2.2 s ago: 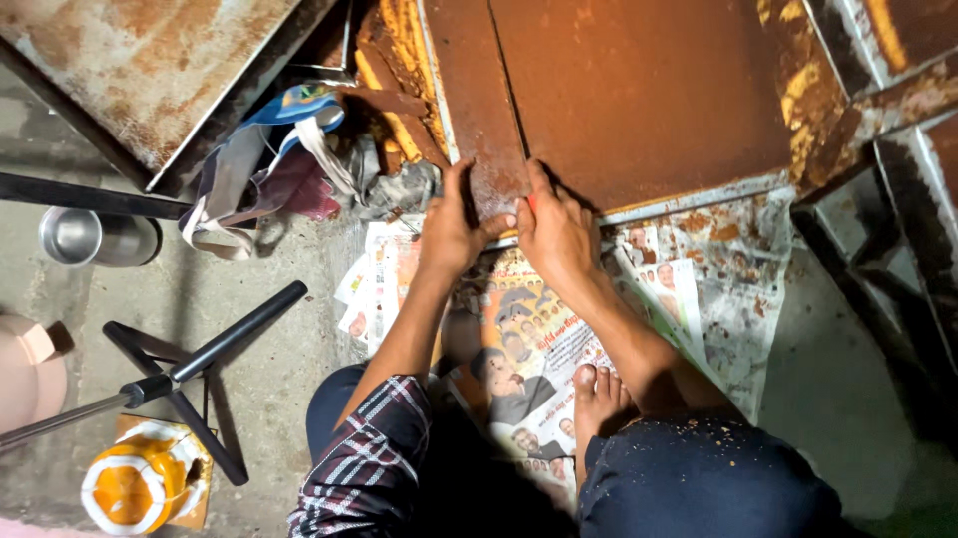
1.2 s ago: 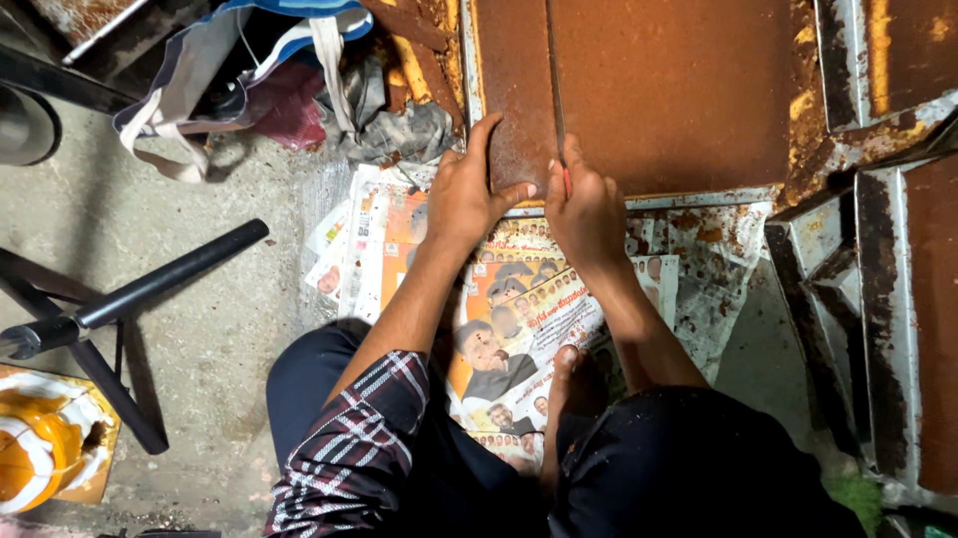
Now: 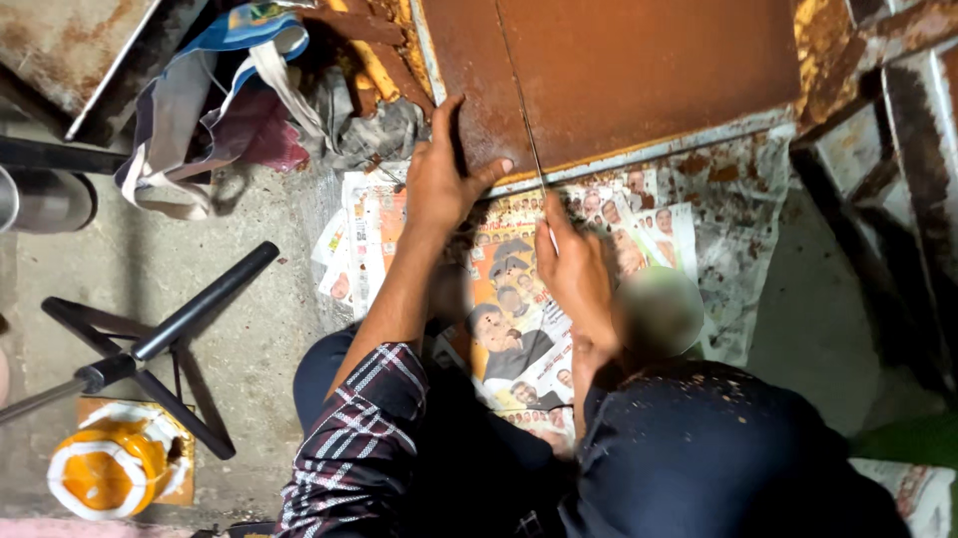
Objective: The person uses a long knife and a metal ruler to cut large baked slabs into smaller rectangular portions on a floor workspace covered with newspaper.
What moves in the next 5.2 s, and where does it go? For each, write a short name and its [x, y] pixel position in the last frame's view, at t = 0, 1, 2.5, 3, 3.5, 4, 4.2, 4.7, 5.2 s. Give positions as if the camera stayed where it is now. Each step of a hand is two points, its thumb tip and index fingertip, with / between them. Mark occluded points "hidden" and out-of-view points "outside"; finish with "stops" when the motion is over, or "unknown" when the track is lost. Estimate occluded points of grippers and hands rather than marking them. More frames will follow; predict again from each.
long knife with red handle: [542, 187] [561, 168] outside outside outside outside outside outside outside
left hand: [509, 171]/[453, 97] [518, 151]/[467, 84] [666, 101]/[641, 9] stops
right hand: [542, 225]/[550, 191] [564, 226]/[570, 190] [679, 38]/[692, 11] [680, 45]/[690, 16] [681, 46]/[691, 17] [677, 49]/[692, 18] [678, 49]/[693, 17] [677, 48]/[693, 15] [674, 69]/[691, 35]

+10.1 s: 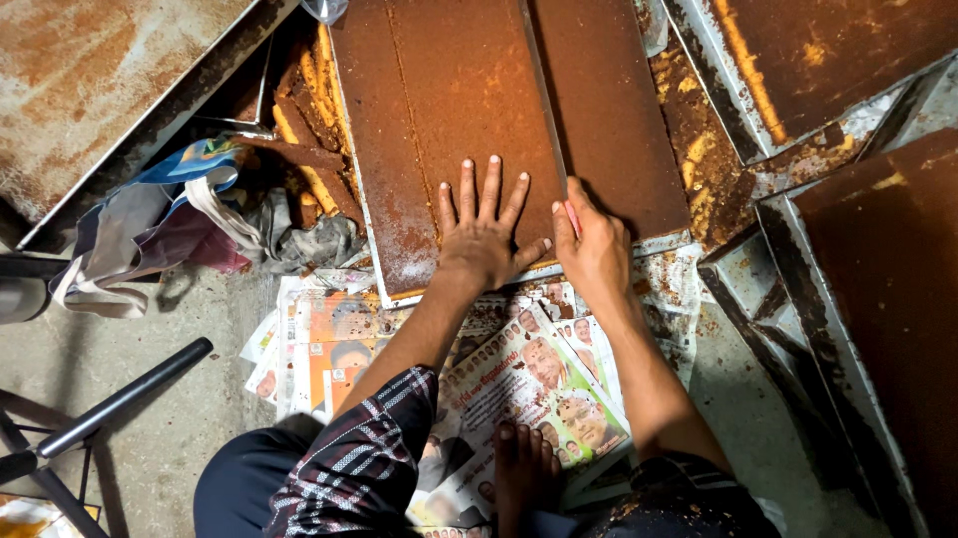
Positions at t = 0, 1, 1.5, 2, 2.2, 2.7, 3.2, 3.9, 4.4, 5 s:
long knife with red handle: [549, 115] [536, 116] [538, 107] [546, 120] [545, 132] [550, 160] [557, 159] [562, 170] [570, 206] [586, 242]
left hand: [549, 248]/[525, 174] [545, 251]/[526, 174] [544, 252]/[527, 174] [551, 250]/[532, 176] [551, 249]/[531, 175] [555, 245]/[531, 173] [559, 244]/[534, 172] [561, 242]/[536, 170] [560, 240]/[535, 167] [570, 247]/[545, 172]
right hand: [560, 207]/[577, 179] [543, 209]/[558, 179] [542, 203]/[555, 170] [553, 204]/[566, 174] [553, 210]/[565, 179] [558, 232]/[568, 201] [564, 230]/[576, 201] [571, 247]/[581, 217] [576, 274]/[587, 245] [590, 308]/[600, 281]

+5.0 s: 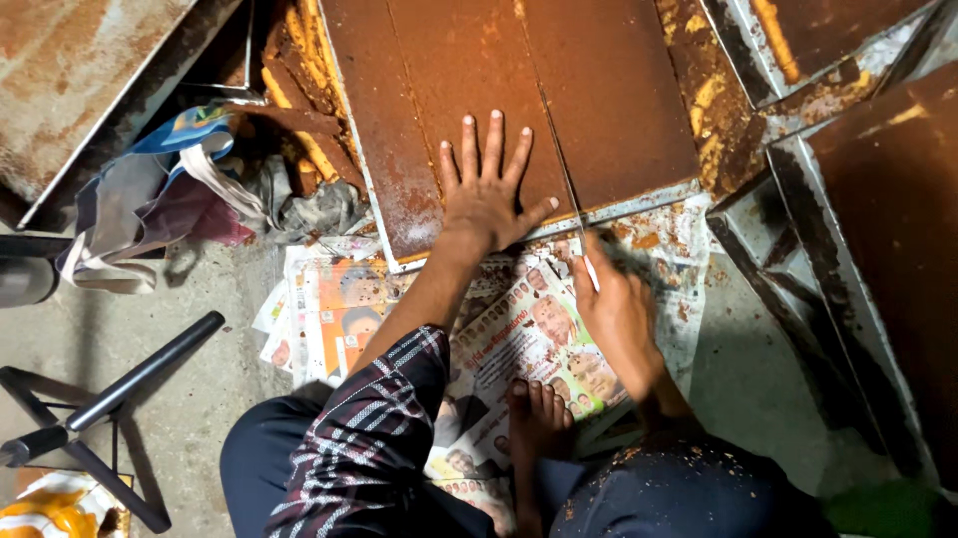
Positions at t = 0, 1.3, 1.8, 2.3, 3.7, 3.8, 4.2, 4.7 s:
long knife with red handle: [572, 197] [571, 295] [616, 360] [565, 154] [474, 100] [474, 99] [480, 99] [478, 89]
left hand: [556, 203]/[526, 127] [548, 208]/[517, 127] [546, 210]/[517, 134] [545, 208]/[516, 132] [485, 188]/[450, 94] stops
right hand: [579, 264]/[588, 237] [590, 339]/[600, 309] [510, 395]/[519, 383] [570, 281]/[583, 252] [491, 196]/[502, 167] [491, 194]/[503, 164] [500, 183]/[509, 155] [499, 177]/[510, 149]

